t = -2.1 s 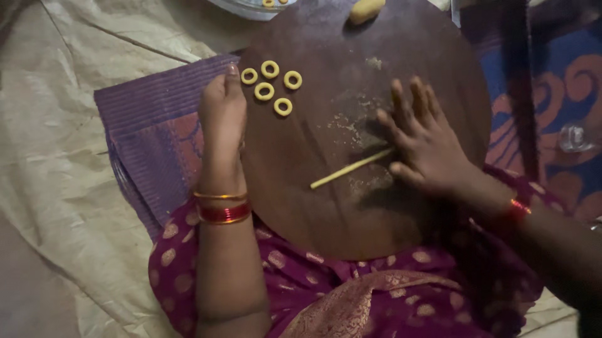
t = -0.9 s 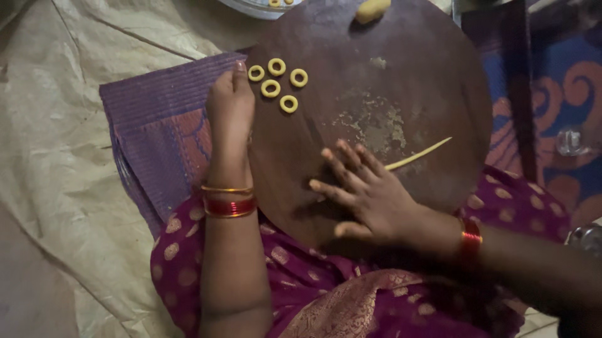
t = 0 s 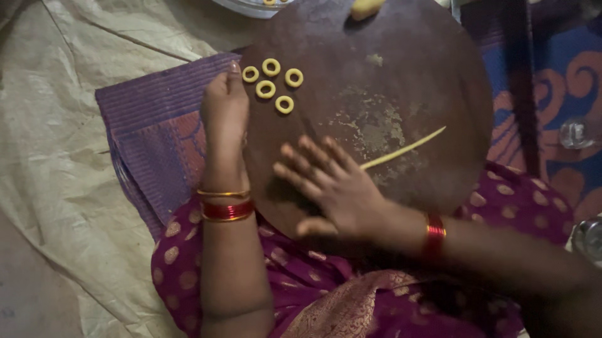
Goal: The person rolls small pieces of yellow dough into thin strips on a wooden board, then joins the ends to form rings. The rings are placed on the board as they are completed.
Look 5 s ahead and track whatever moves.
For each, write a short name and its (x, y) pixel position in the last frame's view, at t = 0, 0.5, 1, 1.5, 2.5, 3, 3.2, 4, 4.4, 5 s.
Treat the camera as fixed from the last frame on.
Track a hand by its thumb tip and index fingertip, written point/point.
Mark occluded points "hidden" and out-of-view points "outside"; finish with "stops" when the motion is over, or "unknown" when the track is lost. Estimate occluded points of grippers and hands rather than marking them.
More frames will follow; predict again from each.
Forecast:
yellow dough strip: (372, 163) (372, 167) (374, 168) (399, 156) (362, 170) (376, 169) (377, 168) stops
left hand: (233, 64)/(246, 79) (234, 66)/(245, 80) (234, 68)/(245, 84) (233, 64)/(246, 77) (232, 67)/(248, 85) (234, 68)/(246, 83) (229, 64)/(245, 81) (231, 64)/(247, 83) (272, 85)/(241, 90) (332, 184)/(332, 180)
right hand: (295, 230)/(280, 163) (283, 228)/(267, 160) (286, 229)/(270, 162) (322, 202)/(305, 147) (365, 159)/(356, 104) (390, 118)/(403, 71) (489, 92)/(433, 87) (479, 102)/(474, 87) (507, 86)/(509, 74) (504, 86)/(502, 83)

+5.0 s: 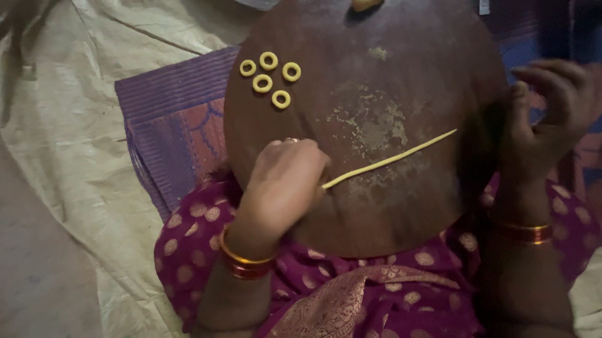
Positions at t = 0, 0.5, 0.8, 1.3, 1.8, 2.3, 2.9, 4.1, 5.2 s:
yellow dough strip: (378, 164) (381, 142) (390, 132) (382, 161) (379, 158) (379, 145) (393, 150) (408, 139) (398, 136)
yellow dough ring: hidden hidden hidden hidden hidden hidden hidden (369, 139) (255, 118)
left hand: (319, 180)/(319, 176) (362, 157)/(367, 149) (362, 152)/(367, 149) (359, 146)/(364, 142) (355, 139)/(365, 133) (363, 139)/(365, 123) (370, 142)/(369, 127) (367, 153)/(364, 145) (259, 124)/(244, 114)
right hand: (519, 82)/(517, 79) (380, 147)/(381, 129) (393, 130)/(398, 116) (385, 139)/(384, 126) (370, 157)/(374, 130) (373, 151)/(377, 127) (384, 148)/(381, 137) (429, 114)/(420, 113) (408, 121)/(407, 114)

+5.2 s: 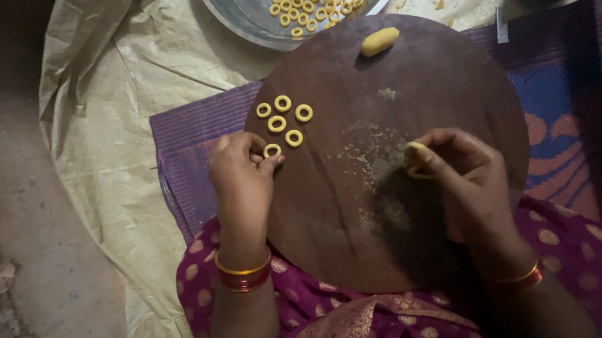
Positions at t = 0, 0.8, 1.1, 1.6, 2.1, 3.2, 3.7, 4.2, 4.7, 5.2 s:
yellow dough strip: (415, 164) (409, 177) (387, 170) (399, 159) (400, 157) (393, 175) (404, 176) (448, 149) (438, 148) (440, 147)
yellow dough ring: hidden hidden hidden hidden hidden hidden hidden (380, 160) (384, 174) (244, 123)
left hand: (277, 155)/(263, 146) (378, 178)/(380, 154) (360, 169)/(362, 156) (378, 185)/(386, 182) (379, 182)/(389, 190) (378, 172)/(383, 159) (395, 176)/(392, 161) (373, 171)/(382, 164) (381, 186)/(385, 180) (248, 127)/(241, 121)
right hand: (419, 154)/(418, 147) (397, 190)/(390, 159) (401, 178)/(397, 159) (406, 164)/(407, 154) (406, 161)/(407, 151) (396, 187)/(394, 167) (407, 183)/(398, 173) (458, 152)/(449, 148) (447, 150)/(438, 147) (450, 149)/(440, 144)

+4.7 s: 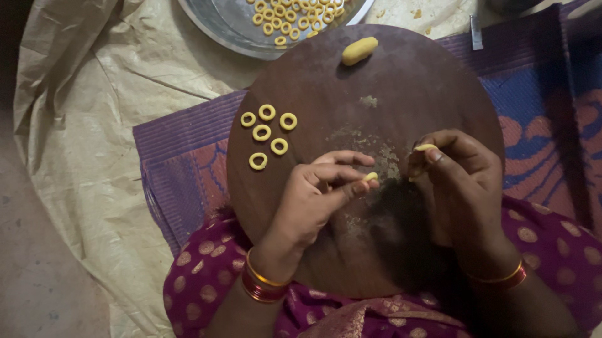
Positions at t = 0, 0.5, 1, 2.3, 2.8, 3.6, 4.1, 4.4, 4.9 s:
yellow dough strip: (421, 150) (423, 149) (418, 148) (374, 184) (380, 173) (374, 179) (381, 181) (395, 191) (397, 190)
yellow dough ring: (371, 177) (230, 130) (244, 138) (245, 143) stops
yellow dough ring: hidden hidden hidden hidden hidden hidden hidden (383, 176) (370, 168)
left hand: (367, 189)/(371, 183) (235, 134)/(228, 129) (238, 137)/(234, 130) (363, 190)/(372, 179) (370, 196)/(371, 187) (367, 189)/(370, 176) (377, 183)/(375, 166) (376, 182)/(382, 173) (369, 172)/(362, 163)
right hand: (430, 151)/(421, 149) (433, 150)/(423, 146) (422, 154)/(415, 146) (390, 180)/(382, 167) (395, 168)/(398, 157) (381, 183)/(385, 172) (394, 188)/(386, 178) (395, 183)/(384, 182) (412, 182)/(402, 187)

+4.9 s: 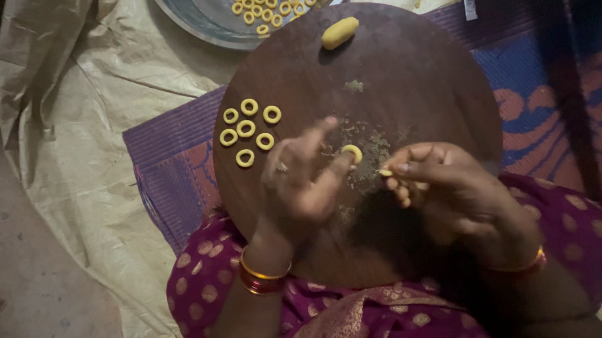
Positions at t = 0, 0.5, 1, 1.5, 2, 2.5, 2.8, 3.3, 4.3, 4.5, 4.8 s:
yellow dough strip: (387, 173) (401, 146) (400, 147) (401, 147) (404, 150) (389, 152) (371, 165) (369, 171) (371, 166) (365, 161) (359, 162)
yellow dough ring: (351, 154) (340, 164) (340, 167) (346, 171) (214, 155) (226, 156) stops
left hand: (353, 157)/(344, 149) (328, 163)/(338, 162) (332, 173)/(341, 165) (347, 188)/(347, 175) (224, 158)/(213, 152) (235, 157)/(216, 153) (296, 155)/(300, 151) (352, 174)/(365, 171) (360, 185)/(365, 174) (356, 182)/(359, 172) (353, 175)/(354, 165)
right hand: (401, 163)/(392, 169) (416, 140)/(400, 142) (412, 140)/(398, 141) (414, 141)/(400, 141) (415, 140)/(402, 138) (403, 148)/(388, 141) (387, 173)/(373, 163) (379, 174)/(382, 137) (385, 159)/(386, 148) (381, 154)/(379, 146) (371, 169)/(377, 151)

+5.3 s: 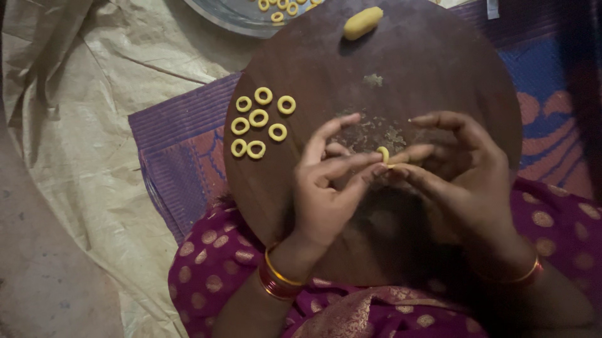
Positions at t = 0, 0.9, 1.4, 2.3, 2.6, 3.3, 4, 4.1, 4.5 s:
yellow dough ring: (383, 156) (376, 161) (380, 168) (281, 58) (276, 58) (274, 65) (267, 59) stops
left hand: (381, 169)/(378, 151) (369, 164)/(374, 165) (362, 169)/(373, 167) (282, 68)/(274, 62) (278, 64)/(268, 59) (263, 61)/(273, 56) (234, 151)/(221, 146) (230, 153)/(234, 144) (249, 153)/(230, 142)
right hand: (402, 167)/(415, 124) (454, 116)/(462, 100) (438, 120)/(439, 116) (425, 132)/(424, 113) (428, 128)/(429, 110) (434, 125)/(436, 106) (419, 145)/(412, 118) (424, 140)/(419, 115) (425, 137)/(425, 116)

